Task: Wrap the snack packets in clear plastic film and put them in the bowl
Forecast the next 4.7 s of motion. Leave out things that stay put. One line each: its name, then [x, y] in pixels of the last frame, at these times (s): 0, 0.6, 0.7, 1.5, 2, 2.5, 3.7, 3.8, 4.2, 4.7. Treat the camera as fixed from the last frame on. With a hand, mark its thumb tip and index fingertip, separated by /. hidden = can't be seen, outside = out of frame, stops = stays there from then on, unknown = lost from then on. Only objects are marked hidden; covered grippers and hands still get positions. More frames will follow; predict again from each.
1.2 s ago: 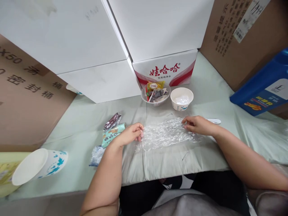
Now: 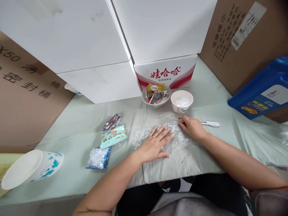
clear plastic film sheet: [169, 133] [167, 134] [167, 134] [164, 134] [164, 134] [162, 133] [176, 142] [176, 142] [176, 142] [174, 139]
left hand: [168, 153]/[171, 136] [162, 152]/[164, 130] [160, 149]/[160, 128] [144, 151]/[146, 154] [141, 135]/[143, 135] [138, 129]/[138, 127] [174, 165]/[181, 154] [174, 165]/[181, 154] [171, 159]/[174, 152] [166, 141]/[169, 140]
right hand: [180, 122]/[179, 118] [174, 142]/[171, 122] [176, 141]/[174, 119] [191, 140]/[192, 144] [187, 129]/[187, 131] [184, 128]/[184, 123] [180, 122]/[170, 124] [179, 123]/[170, 122] [175, 127]/[168, 121] [178, 140]/[172, 127]

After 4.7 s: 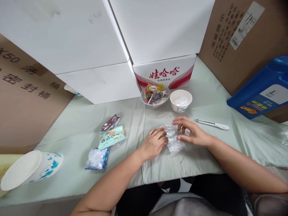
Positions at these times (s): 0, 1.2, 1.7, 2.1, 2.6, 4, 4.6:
green and yellow snack packets: [112, 137] [112, 137] [112, 137] [112, 137] [112, 137] [112, 137] [123, 127]
clear plastic film sheet: [113, 139] [113, 139] [113, 139] [113, 139] [113, 139] [113, 139] [126, 128]
left hand: [165, 141]/[168, 140] [170, 158]/[174, 142] [166, 145]/[170, 143] [167, 146]/[169, 145] [168, 145]/[172, 140] [152, 126]/[154, 122] [121, 132]/[120, 124]
right hand: [177, 140]/[171, 127] [173, 131]/[172, 131] [172, 131]/[173, 132] [174, 136]/[170, 135] [175, 130]/[172, 130] [178, 130]/[176, 132] [187, 120]/[186, 118]

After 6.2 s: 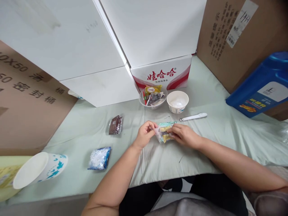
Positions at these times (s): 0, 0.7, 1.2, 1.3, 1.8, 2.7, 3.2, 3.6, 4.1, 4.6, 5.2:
green and yellow snack packets: [166, 131] [163, 125] [164, 126] [164, 128] [164, 128] [165, 133] [167, 148] [137, 88] [158, 91] [154, 92] [154, 92]
clear plastic film sheet: [161, 133] [157, 127] [164, 129] [164, 130] [165, 139] [167, 146] [165, 146] [163, 144] [163, 144] [165, 146] [163, 147]
left hand: [157, 131]/[153, 130] [139, 124]/[141, 121] [156, 129]/[159, 127] [155, 127]/[158, 127] [165, 152]/[162, 155] [163, 134]/[160, 122] [166, 153]/[166, 140] [140, 92]/[130, 85] [158, 95]/[156, 89] [160, 135]/[160, 129] [148, 145]/[147, 140]
right hand: [171, 135]/[167, 133] [183, 122]/[181, 116] [177, 128]/[175, 127] [177, 128]/[175, 129] [177, 145]/[183, 147] [170, 139]/[166, 122] [173, 125]/[169, 121] [171, 127]/[168, 123] [171, 129]/[168, 124] [171, 136]/[166, 130] [179, 142]/[171, 132]

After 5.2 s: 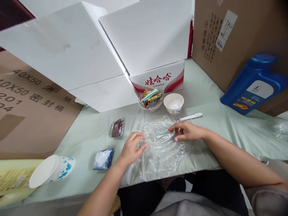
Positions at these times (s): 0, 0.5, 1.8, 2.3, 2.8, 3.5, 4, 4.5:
clear plastic film sheet: [161, 146] [160, 146] [163, 139] [163, 139] [159, 139] [160, 137] [163, 136] [165, 136]
left hand: [147, 145]/[146, 140] [136, 174]/[137, 176] [152, 143]/[153, 139] [160, 153]/[161, 137] [149, 151]/[146, 145] [143, 149]/[143, 146] [142, 135]/[141, 135] [142, 132]/[139, 133]
right hand: [175, 141]/[169, 132] [187, 158]/[187, 155] [178, 126]/[177, 125] [172, 139]/[167, 128] [174, 156]/[166, 140] [184, 142]/[183, 144] [183, 133]/[184, 135] [185, 131]/[186, 126]

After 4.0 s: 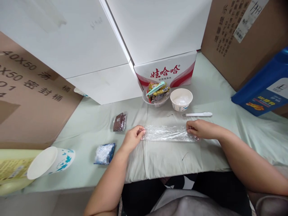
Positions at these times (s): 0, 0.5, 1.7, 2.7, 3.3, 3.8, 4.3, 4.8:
clear plastic film sheet: [167, 133] [170, 133] [174, 135] [172, 135] [171, 134] [171, 139] [170, 141] [172, 134]
left hand: [145, 131]/[144, 131] [145, 128]/[142, 128] [176, 159]/[180, 146] [167, 146]/[172, 141] [166, 133]/[165, 135] [166, 138]/[174, 132] [166, 142]/[175, 130] [164, 139]/[170, 124]
right hand: [189, 131]/[190, 133] [191, 129]/[193, 124] [179, 127]/[170, 126] [174, 132]/[167, 125] [179, 148]/[174, 146] [178, 151]/[176, 150] [176, 136]/[171, 134] [177, 127]/[176, 127]

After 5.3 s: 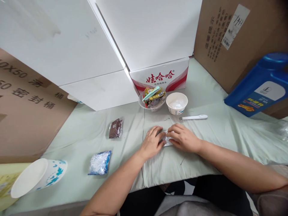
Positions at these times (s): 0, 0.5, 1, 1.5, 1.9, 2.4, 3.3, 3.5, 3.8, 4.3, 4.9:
dark brown snack packets: [116, 128] [116, 128] [116, 128] [117, 125] [151, 135] [163, 136] [167, 132] [168, 133] [168, 133] [169, 133] [166, 133]
clear plastic film sheet: [118, 128] [118, 128] [118, 128] [120, 124] [152, 135] [163, 136] [156, 132] [161, 134] [166, 129] [172, 131] [164, 139]
left hand: [164, 140]/[166, 134] [159, 136]/[163, 129] [163, 138]/[164, 132] [123, 127]/[114, 123] [149, 133]/[149, 128] [156, 132]/[158, 130] [139, 125]/[137, 126] [143, 134]/[143, 132] [160, 137]/[162, 129] [156, 144]/[160, 148] [169, 173]/[158, 171]
right hand: [170, 138]/[167, 136] [172, 136]/[168, 138] [172, 104]/[175, 105] [193, 117]/[192, 115] [186, 120]/[184, 120] [176, 137]/[169, 135] [178, 127]/[178, 129] [178, 125]/[177, 126] [176, 129]/[172, 128] [184, 119]/[179, 119] [171, 132]/[170, 129]

